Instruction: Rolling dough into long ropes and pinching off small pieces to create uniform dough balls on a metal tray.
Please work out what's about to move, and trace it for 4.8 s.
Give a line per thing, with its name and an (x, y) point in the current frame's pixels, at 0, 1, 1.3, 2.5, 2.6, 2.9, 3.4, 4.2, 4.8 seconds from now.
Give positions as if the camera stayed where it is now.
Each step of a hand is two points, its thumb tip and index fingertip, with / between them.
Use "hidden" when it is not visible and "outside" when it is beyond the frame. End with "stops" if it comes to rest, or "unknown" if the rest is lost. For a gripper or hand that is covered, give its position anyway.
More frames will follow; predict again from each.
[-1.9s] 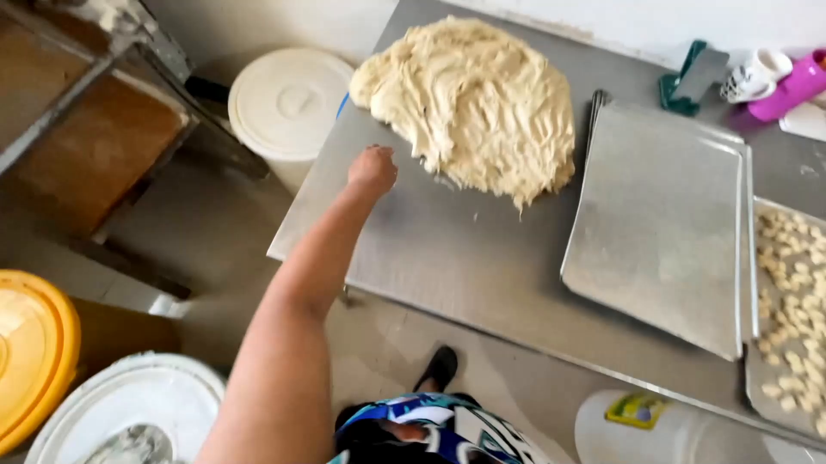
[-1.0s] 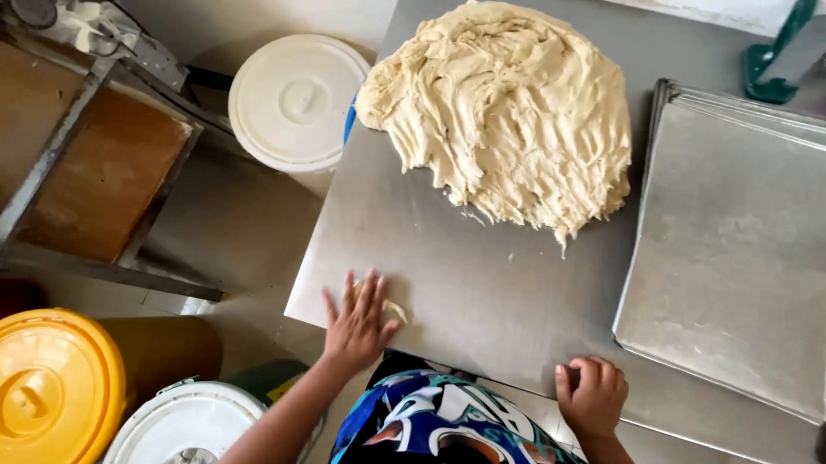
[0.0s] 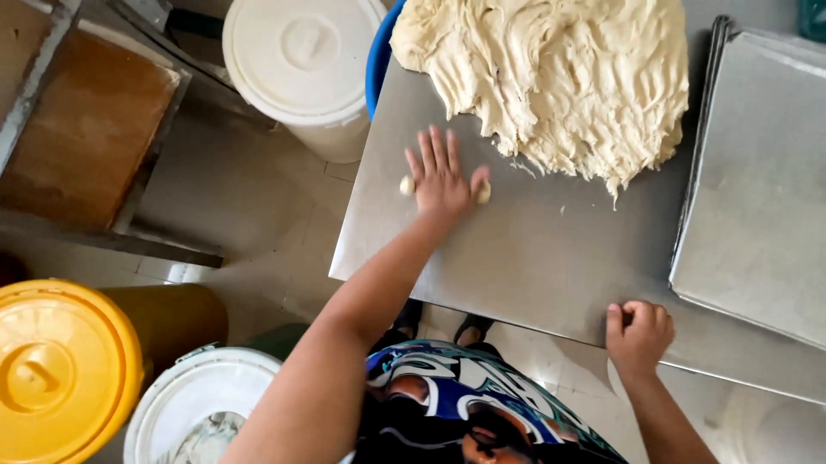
dough rope: (444, 188) (468, 259) (468, 251) (464, 278) (475, 283) (573, 308) (673, 325) (680, 333) (637, 305)
left hand: (485, 168)/(450, 132) (464, 250)/(447, 206) (444, 247)/(431, 201) (530, 320)/(543, 268) (578, 318)/(594, 280) (729, 339)/(726, 332) (810, 355)/(800, 354) (781, 355)/(773, 364) (688, 315)/(694, 299)
right hand: (615, 307)/(625, 312) (466, 267)/(500, 225) (495, 273)/(510, 227) (578, 292)/(585, 289) (605, 290)/(631, 277) (740, 328)/(733, 319) (777, 289)/(768, 298) (750, 300)/(745, 313) (700, 304)/(710, 288)

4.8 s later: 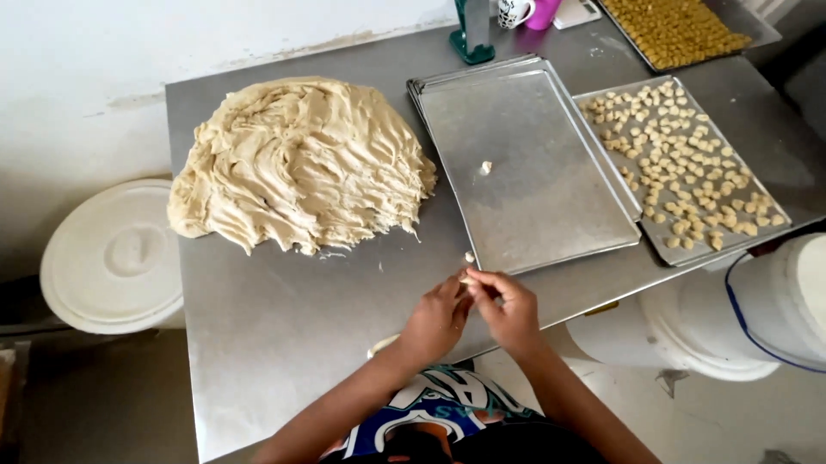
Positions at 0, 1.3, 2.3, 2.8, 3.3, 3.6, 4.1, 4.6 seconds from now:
dough rope: (432, 316) (469, 307) (440, 292) (456, 286) (474, 304) (466, 302) (472, 297) (462, 288)
left hand: (471, 300)/(469, 284) (466, 314)/(472, 320) (439, 294)/(447, 308) (461, 305)/(469, 269) (469, 309)/(470, 320) (472, 320)/(469, 316) (470, 302)/(476, 313) (461, 302)/(475, 282)
right hand: (470, 287)/(467, 272) (459, 266)/(467, 269) (452, 279)/(453, 281) (468, 296)/(474, 258) (476, 295)/(489, 311) (486, 270)/(503, 279) (464, 295)/(475, 300) (501, 272)/(501, 245)

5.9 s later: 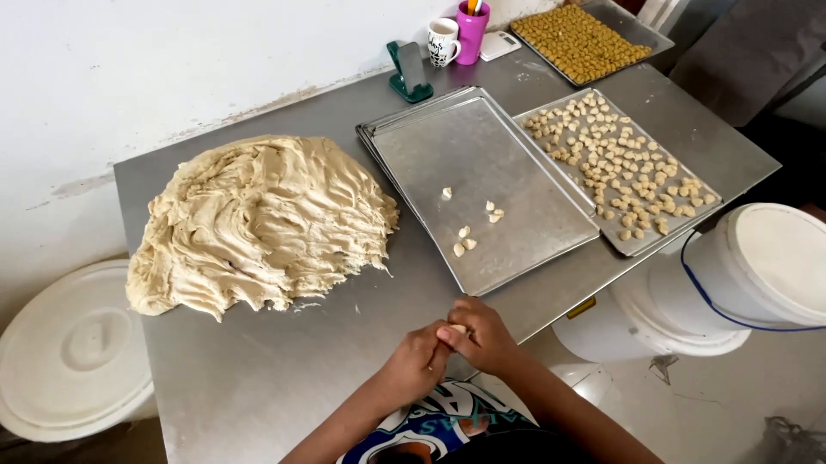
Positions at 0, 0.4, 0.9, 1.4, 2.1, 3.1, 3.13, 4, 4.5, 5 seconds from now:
dough rope: (454, 330) (441, 326) (441, 329) (447, 334) (433, 312) (437, 319) (439, 319) (434, 311) hidden hidden
left hand: (449, 337)/(455, 347) (446, 338)/(453, 342) (444, 327)/(452, 336) (453, 337)/(454, 351) (430, 327)/(438, 318) (435, 326)/(442, 321) (438, 327)/(444, 327) (429, 326)/(436, 326) (315, 278)/(304, 268) (190, 294)/(160, 282)
right hand: (441, 329)/(458, 337) (462, 287)/(481, 269) (439, 323)/(447, 331) (445, 323)/(465, 340) (441, 306)/(436, 298) (442, 311)/(441, 323) (441, 315)/(446, 326) (438, 311)/(432, 306) (492, 250)/(500, 255) (425, 362)/(421, 361)

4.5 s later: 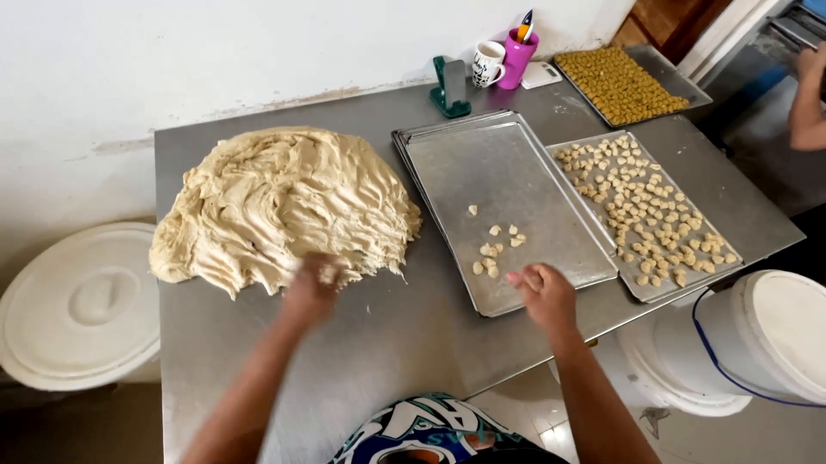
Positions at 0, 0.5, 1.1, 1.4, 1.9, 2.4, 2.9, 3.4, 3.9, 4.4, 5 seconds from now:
dough rope: hidden (187, 267) (319, 430) (330, 346) (350, 371) (362, 385) (368, 345) (380, 334) (391, 352) (367, 390) (344, 371)
left hand: (340, 273)/(330, 262) (212, 271)/(186, 255) (334, 446)/(325, 412) (340, 292)/(310, 271) (387, 353)/(349, 325) (425, 411)/(379, 371) (437, 333)/(415, 298) (443, 259)/(413, 235) (354, 365)/(349, 331) (317, 407)/(312, 374) (315, 406)/(291, 372)
right hand: (517, 273)/(523, 279) (434, 373)/(430, 372) (447, 369)/(444, 367) (451, 378)/(449, 373) (450, 375)/(448, 368) (446, 371)/(446, 364) (455, 363)/(459, 340) (461, 363)/(462, 338) (433, 382)/(445, 342) (417, 388)/(416, 354) (384, 398)/(374, 346)

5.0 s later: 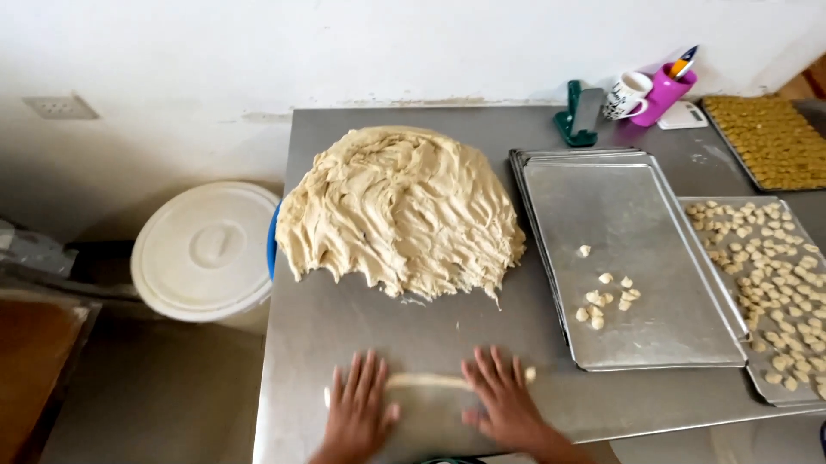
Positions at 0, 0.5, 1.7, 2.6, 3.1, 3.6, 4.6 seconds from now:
dough rope: (430, 380) (413, 340) (438, 373) (520, 363) (546, 366) (525, 357) (518, 363)
left hand: (397, 405)/(383, 366) (373, 290)/(353, 258) (346, 377)/(350, 348) (598, 378)/(597, 381) (636, 400)/(628, 411) (586, 375)/(596, 377) (580, 385)/(587, 391)
right hand: (459, 416)/(463, 364) (477, 323)/(495, 287) (543, 388)/(549, 376) (619, 376)/(607, 371) (645, 356)/(653, 382) (625, 368)/(613, 359) (610, 378)/(599, 389)

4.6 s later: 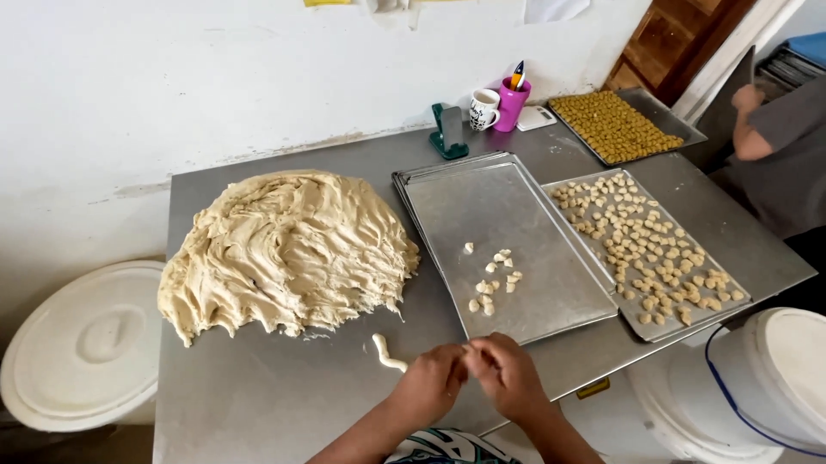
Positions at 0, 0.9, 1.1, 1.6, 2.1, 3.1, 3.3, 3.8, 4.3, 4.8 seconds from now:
dough rope: (395, 363) (397, 367) (398, 372) (401, 369) (412, 374) (480, 394) (465, 361) (468, 363) (456, 351) (466, 366)
left hand: (457, 368)/(464, 372) (453, 374)/(459, 374) (474, 386)/(469, 400) (457, 373)/(452, 374) (477, 407)/(480, 418) (485, 396)/(478, 411) (470, 371)/(482, 360) (467, 374)/(474, 385) (468, 363)/(472, 336) (462, 384)/(461, 389)
right hand: (470, 352)/(470, 366) (473, 355)/(464, 354) (477, 358)/(485, 388) (472, 359)/(470, 327) (471, 336)/(470, 346) (480, 337)/(476, 343) (494, 323)/(514, 286) (457, 363)/(478, 368) (485, 321)/(494, 288) (460, 372)/(473, 368)

